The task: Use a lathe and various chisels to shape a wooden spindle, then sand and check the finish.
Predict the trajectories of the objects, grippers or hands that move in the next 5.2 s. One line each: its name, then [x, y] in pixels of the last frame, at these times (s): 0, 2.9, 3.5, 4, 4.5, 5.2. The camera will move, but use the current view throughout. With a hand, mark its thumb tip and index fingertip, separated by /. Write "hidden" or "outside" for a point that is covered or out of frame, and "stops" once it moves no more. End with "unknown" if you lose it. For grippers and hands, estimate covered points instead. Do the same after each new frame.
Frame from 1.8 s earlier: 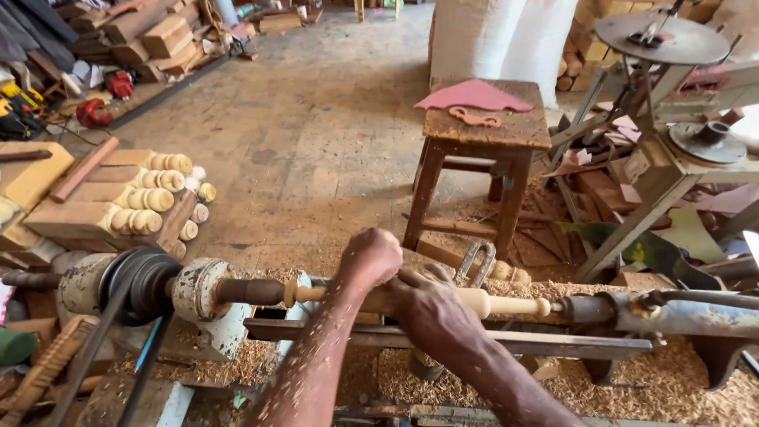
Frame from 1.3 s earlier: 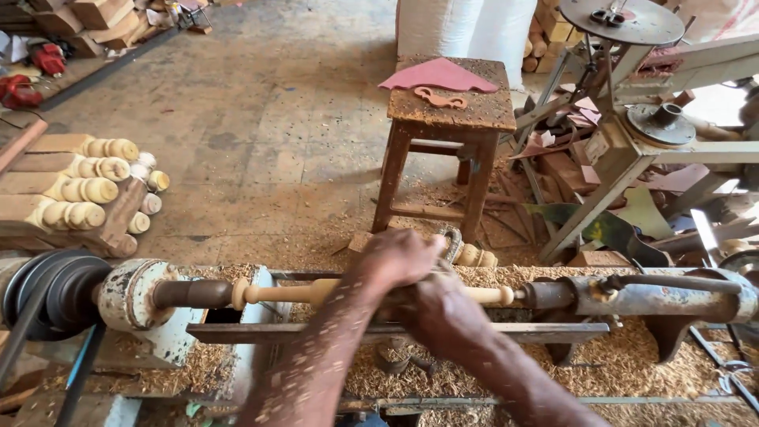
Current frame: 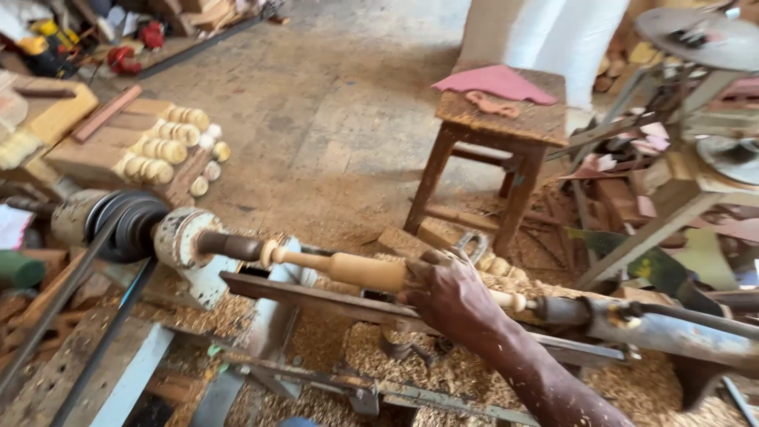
folded piece of sandpaper: [415, 270] [445, 285] [340, 274] [400, 287] [464, 301] [431, 337]
right hand: [403, 294]/[404, 280] [426, 312]/[437, 294] [326, 293]/[338, 280] [383, 311]/[393, 280] [458, 319]/[461, 284] [442, 398]/[448, 365]

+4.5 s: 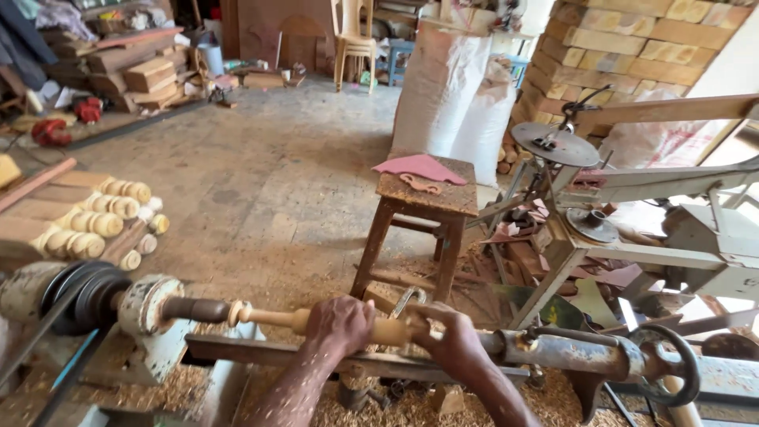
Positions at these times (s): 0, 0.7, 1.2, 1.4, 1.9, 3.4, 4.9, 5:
folded piece of sandpaper: [415, 323] [392, 355] [380, 322] [384, 325] [410, 323] [430, 311] [408, 313] [419, 313]
left hand: [370, 304]/[360, 311] [383, 359]/[402, 361] [405, 339]/[397, 342] [406, 341]/[403, 347] [418, 345]/[397, 342] [431, 334]/[416, 335] [420, 332]/[404, 333] [424, 334]/[408, 334]
right hand: [411, 336]/[412, 311] [404, 403]/[406, 371] [381, 404]/[401, 358] [372, 401]/[400, 358] [411, 399]/[417, 355] [406, 401]/[445, 346] unknown

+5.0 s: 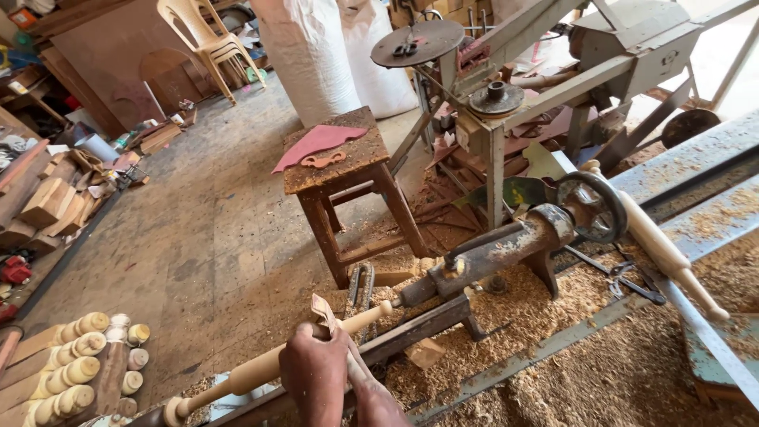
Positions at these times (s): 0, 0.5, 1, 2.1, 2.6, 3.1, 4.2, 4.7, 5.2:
folded piece of sandpaper: [324, 313] [304, 334] [371, 284] [385, 286] [376, 299] [363, 292] [412, 297] [412, 295] [403, 297]
left hand: [341, 328]/[328, 337] [330, 333]/[324, 335] [390, 302]/[378, 305] [391, 309]/[381, 315] [393, 309]/[383, 315] [373, 302]/[363, 304] [395, 277]/[400, 278] [401, 270]/[400, 270] [402, 275]/[404, 279]
right hand: [332, 395]/[336, 334] [348, 390]/[337, 345] [368, 385]/[400, 311] [413, 381]/[407, 310] [421, 373]/[406, 306] [432, 345]/[398, 297] [398, 303]/[408, 306] [393, 308]/[410, 289] [395, 295]/[402, 304]

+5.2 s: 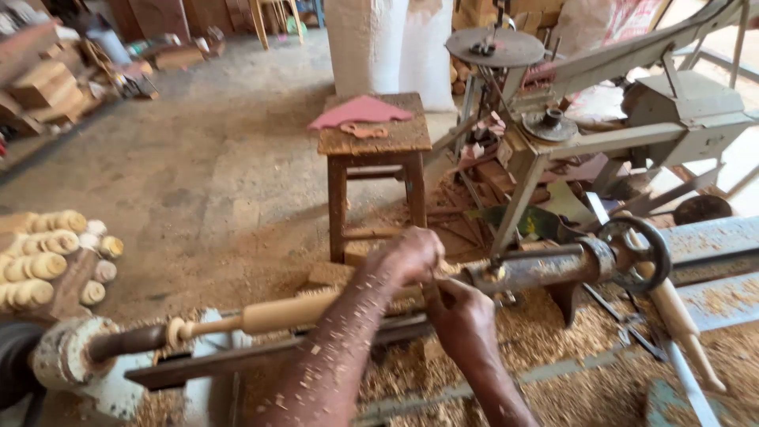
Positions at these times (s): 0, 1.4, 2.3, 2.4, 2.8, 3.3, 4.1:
folded piece of sandpaper: [432, 288] [407, 289] [382, 282] [379, 285] [387, 296] stops
left hand: [430, 267]/[432, 271] [389, 288]/[407, 289] [376, 265]/[372, 264] [370, 268]/[362, 265] [349, 276]/[347, 300] [274, 291]/[269, 322] [263, 296]/[260, 328]
right hand: [432, 283]/[434, 294] [419, 303]/[416, 299] [381, 306]/[378, 281] [377, 305]/[369, 295] [386, 311]/[380, 297] [378, 311]/[379, 298] [375, 317]/[377, 301]

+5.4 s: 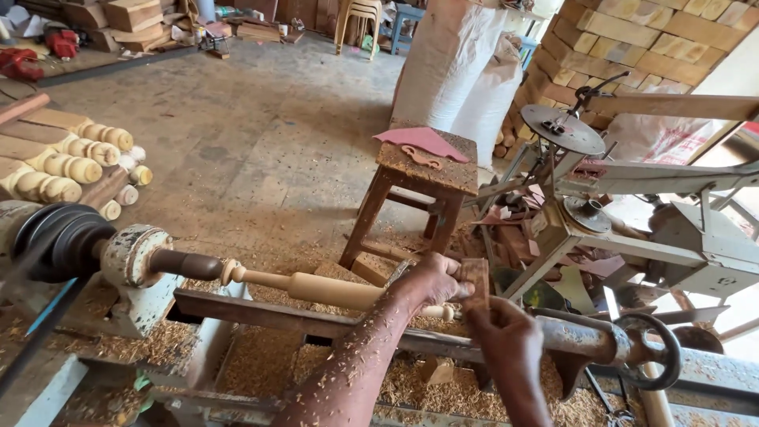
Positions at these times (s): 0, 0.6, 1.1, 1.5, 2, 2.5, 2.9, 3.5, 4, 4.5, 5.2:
folded piece of sandpaper: [474, 282] [459, 296] [454, 295] [438, 299] [460, 284] [456, 297] [466, 305] [451, 301] [464, 323] [297, 290] [255, 256]
left hand: [471, 293]/[468, 287] [455, 304]/[443, 297] [422, 311]/[419, 311] [404, 298]/[403, 296] [407, 298]/[402, 298] [407, 301]/[405, 298] [408, 302]/[401, 291] [413, 299]/[400, 300] [402, 310]/[400, 298] [288, 286]/[290, 286] [267, 238]/[252, 231]
right hand: [472, 307]/[475, 308] [447, 315]/[456, 316] [455, 311]/[457, 318] [455, 324]/[448, 312] [467, 308]/[471, 308] [454, 312]/[465, 313] [465, 317]/[473, 313] [465, 321]/[458, 329] [462, 320]/[461, 306] [293, 330]/[294, 323] [244, 270]/[238, 260]

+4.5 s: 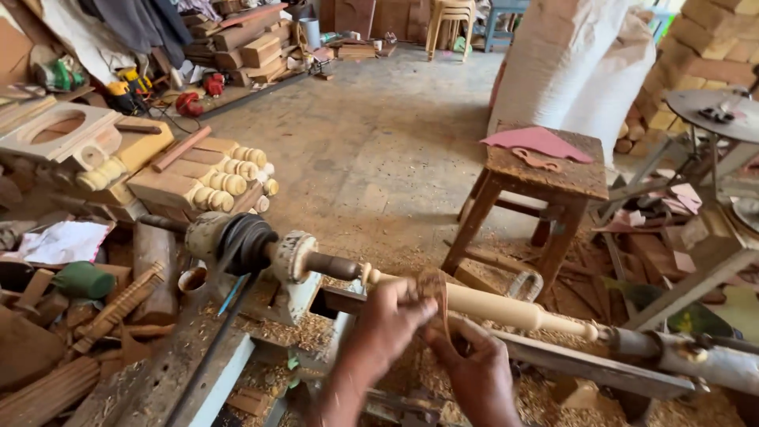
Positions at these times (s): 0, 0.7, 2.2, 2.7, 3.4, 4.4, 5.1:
folded piece of sandpaper: [434, 299] [391, 264] [365, 275] [370, 277] hidden [417, 278] hidden
left hand: [429, 295]/[428, 295] [395, 247]/[381, 240] unknown
right hand: [432, 337]/[430, 330] [381, 277]/[375, 268] [354, 287]/[357, 276] [360, 289]/[366, 275] [421, 320]/[435, 324] [429, 271]/[415, 277] [446, 295]/[424, 275]

